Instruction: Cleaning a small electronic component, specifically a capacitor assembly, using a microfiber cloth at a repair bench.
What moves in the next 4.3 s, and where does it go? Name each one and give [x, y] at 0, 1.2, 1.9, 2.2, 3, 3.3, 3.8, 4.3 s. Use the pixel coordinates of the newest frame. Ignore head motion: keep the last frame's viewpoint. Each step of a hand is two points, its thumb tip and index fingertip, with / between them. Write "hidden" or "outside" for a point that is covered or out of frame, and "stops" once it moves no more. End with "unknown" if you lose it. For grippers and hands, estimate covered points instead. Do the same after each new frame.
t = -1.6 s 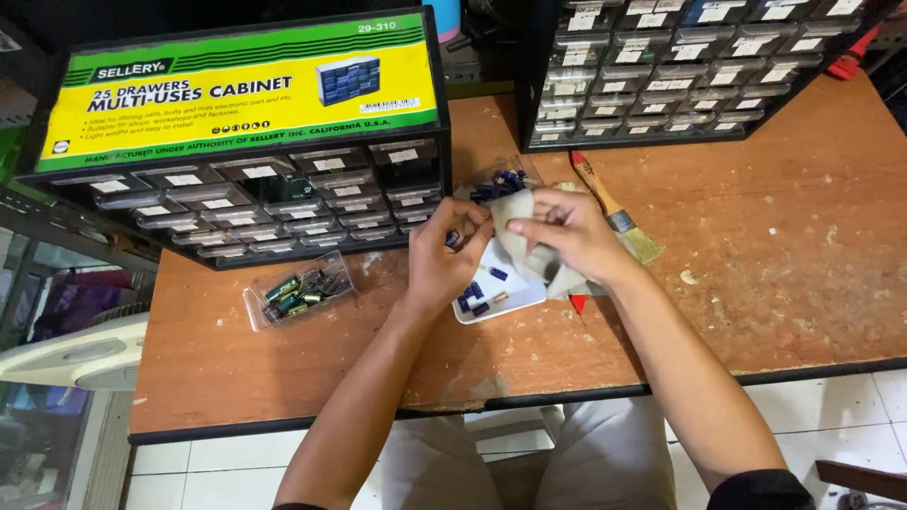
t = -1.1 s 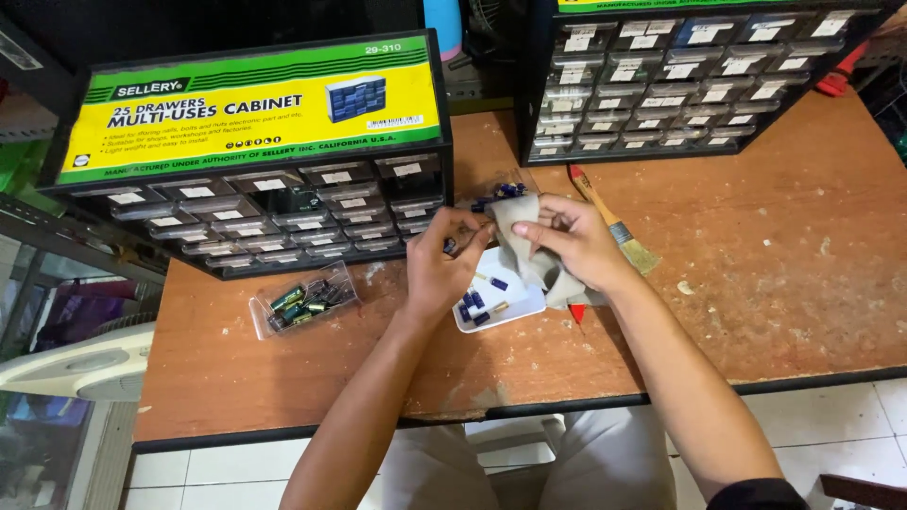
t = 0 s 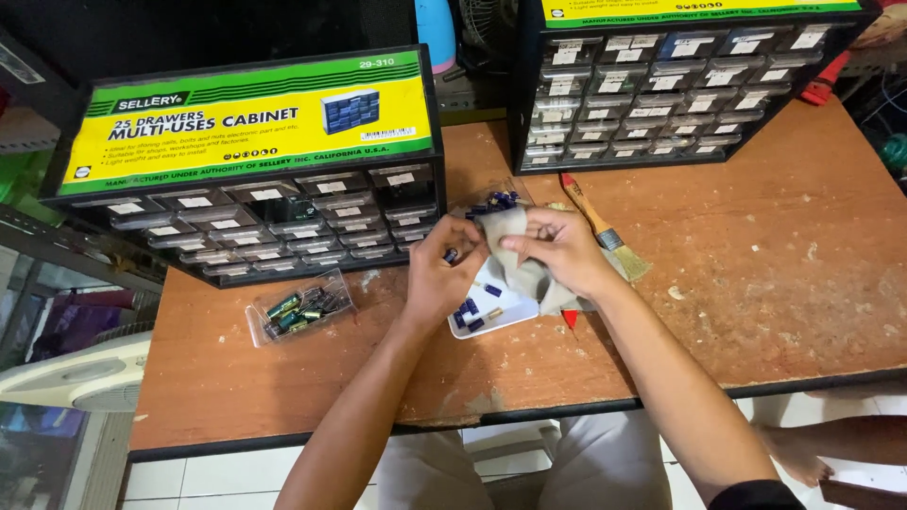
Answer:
grey microfiber cloth: [527, 262] [526, 265] [529, 271] [528, 270] [533, 268] [548, 239] [531, 273] [543, 254]
left hand: [485, 239]/[475, 236] [487, 241]/[473, 247] [495, 236]/[495, 224] [498, 241]/[493, 230] [498, 242]/[498, 223] [494, 245]/[499, 229] [495, 238]/[496, 225] [491, 237]/[490, 226]
right hand: [505, 243]/[505, 236] [507, 244]/[509, 234] [504, 241]/[506, 239] [505, 245]/[510, 254] [510, 235]/[512, 229] [540, 203]/[542, 198] [502, 248]/[515, 256] [512, 226]/[523, 225]

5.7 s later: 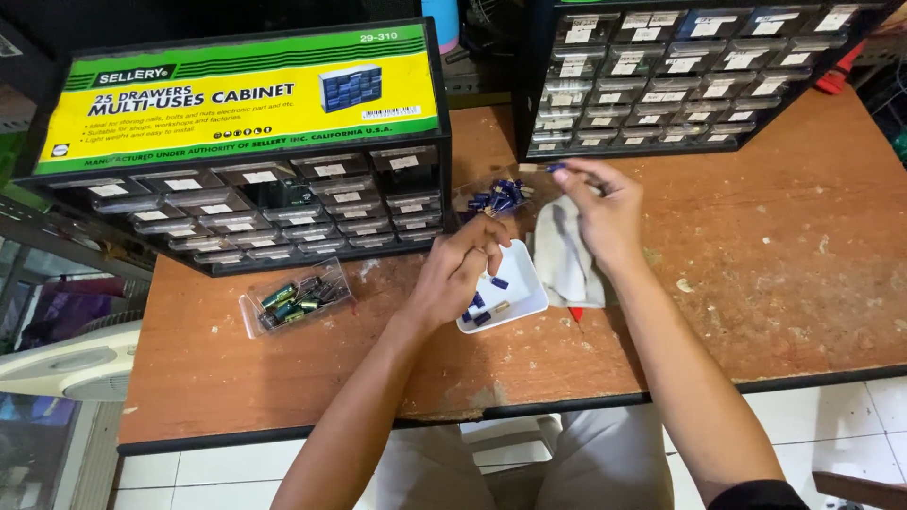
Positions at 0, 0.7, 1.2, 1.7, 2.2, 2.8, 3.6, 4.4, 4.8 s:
grey microfiber cloth: [565, 255] [557, 265] [554, 263] [543, 253] [549, 280] [564, 224] [550, 255] [552, 261] [547, 264]
small blue capacitor: hidden [507, 229] [509, 227] [503, 223] [509, 228] [490, 212] [522, 212] [514, 217] [511, 222]
left hand: [477, 252]/[506, 248] [514, 241]/[509, 217] [506, 238]/[506, 217] [497, 231]/[511, 214] [510, 244]/[519, 219] [488, 223]/[492, 207] [502, 226]/[507, 220] [498, 228]/[500, 214] [495, 227]/[501, 214]
right hand: [548, 177]/[556, 161] [527, 233]/[521, 213] [516, 237]/[517, 202] [553, 197]/[545, 204] [529, 270]/[515, 262] [562, 191]/[557, 177] [538, 221]/[537, 204] [523, 221]/[525, 210] [518, 225]/[522, 220]

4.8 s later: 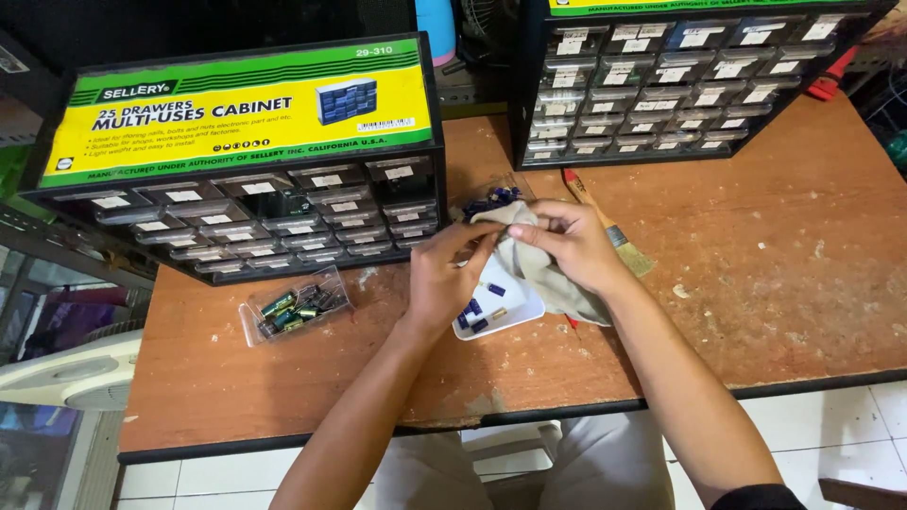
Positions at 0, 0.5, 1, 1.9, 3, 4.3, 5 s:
right hand: [514, 231]/[517, 226] [515, 220]/[521, 222] [516, 217]/[518, 216] [522, 214]/[522, 206] [525, 211]/[523, 215] [506, 223]/[514, 227] [513, 213]/[515, 216]

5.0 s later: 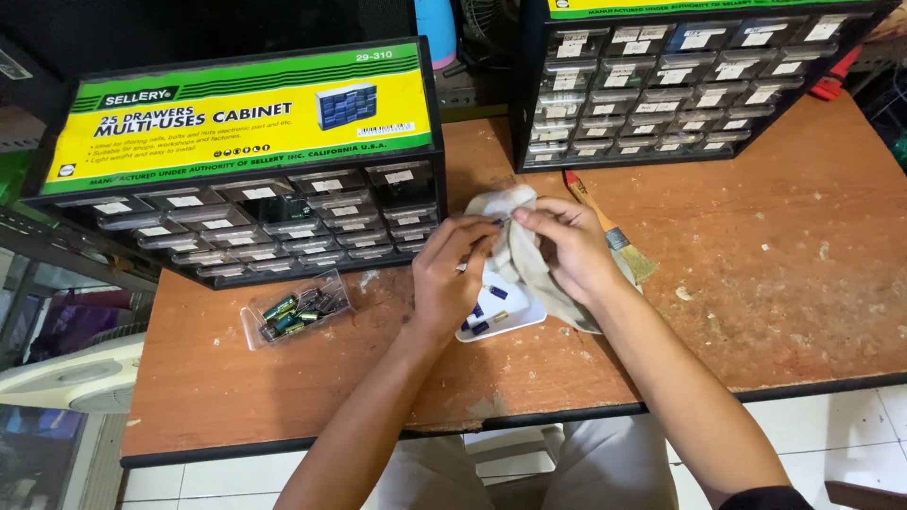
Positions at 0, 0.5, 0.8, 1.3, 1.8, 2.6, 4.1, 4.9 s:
grey microfiber cloth: [536, 264] [543, 285] [545, 256] [567, 290] [564, 282] [547, 276] [537, 268] [543, 276]
small blue capacitor: [497, 292] [497, 292] [497, 292] [497, 292] [496, 296] [509, 239] hidden hidden
left hand: [492, 232]/[496, 228] [490, 235]/[485, 209] [492, 235]/[489, 217] [501, 240]/[501, 233] [495, 303]/[491, 294] [504, 245]/[504, 241] [484, 233]/[477, 232] [489, 238]/[480, 227]
right hand: [513, 217]/[515, 219] [497, 247]/[497, 241] [531, 214]/[528, 206] [509, 235]/[504, 217] [526, 203]/[533, 191] [540, 219]/[517, 223] [513, 227]/[515, 221] [513, 232]/[514, 217]

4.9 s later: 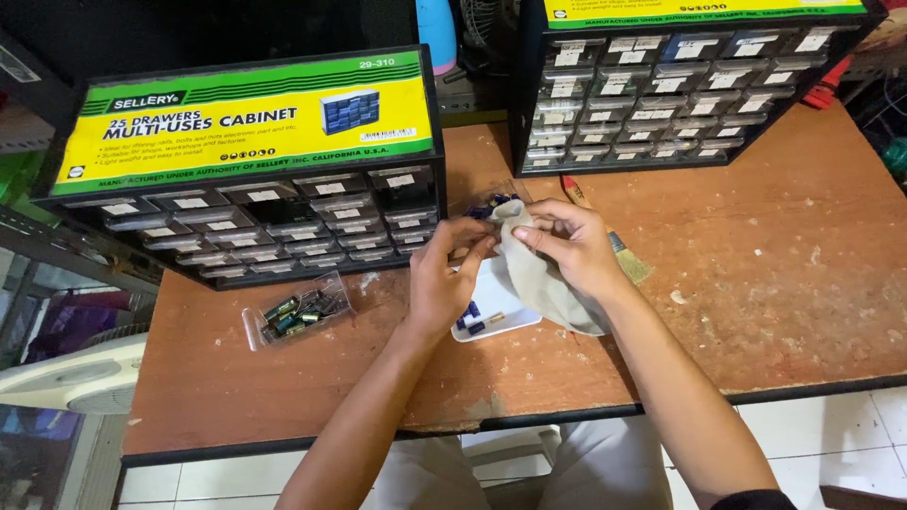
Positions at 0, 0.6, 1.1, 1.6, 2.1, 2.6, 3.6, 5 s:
small blue capacitor: hidden hidden hidden [513, 235] hidden hidden hidden [498, 247]
left hand: [489, 239]/[481, 227] [487, 241]/[482, 248] [491, 242]/[483, 246] [498, 242]/[486, 250] [489, 241]/[478, 246] [491, 245]/[482, 245] [491, 244]/[482, 244] [497, 239]/[482, 226]
right hand: [513, 233]/[513, 218] [520, 230]/[518, 215] [511, 237]/[511, 226] [526, 229]/[520, 223] [507, 236]/[508, 223] [509, 239]/[510, 229] [505, 242]/[507, 232] [495, 249]/[498, 245]

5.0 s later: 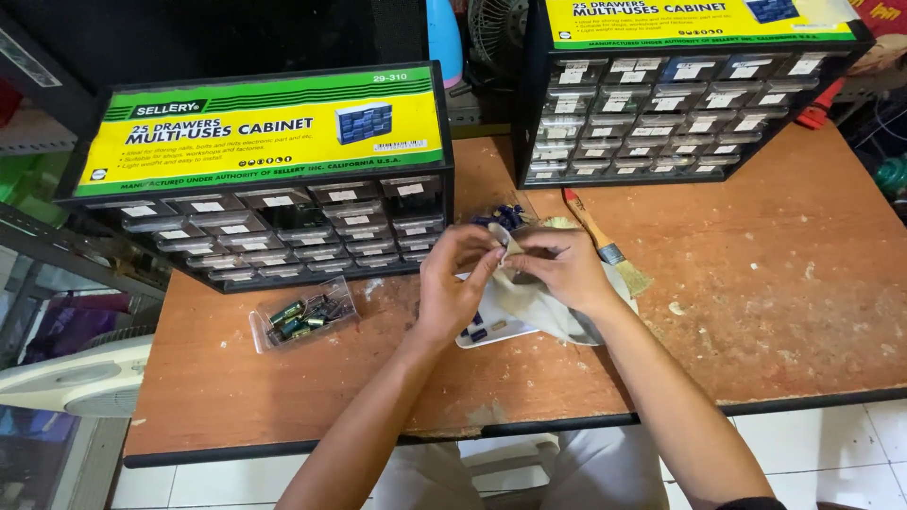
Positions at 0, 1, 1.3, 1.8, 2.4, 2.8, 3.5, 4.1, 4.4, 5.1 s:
grey microfiber cloth: [541, 297] [558, 311] [553, 300] [555, 279] [549, 278] [553, 299] [548, 290] [545, 289] [561, 298] [572, 267]
small blue capacitor: [502, 256] [510, 264] [503, 246] [505, 236] [502, 246] [495, 249] [506, 246] [513, 253] [517, 256] [500, 234]
left hand: [500, 248]/[485, 236] [507, 258]/[506, 250] [502, 249]/[501, 242] [499, 246]/[501, 239] [507, 255]/[499, 239] [504, 255]/[492, 231] [500, 249]/[492, 230] [500, 252]/[492, 243] [504, 259]/[487, 246] [482, 244]/[475, 245]
right hand: [498, 258]/[501, 255] [515, 285]/[514, 287] [514, 264]/[508, 251] [531, 238]/[543, 210] [516, 234]/[521, 241] [506, 256]/[503, 264] [512, 252]/[512, 242] [515, 245]/[516, 221] [524, 256]/[523, 243] [570, 203]/[564, 202]

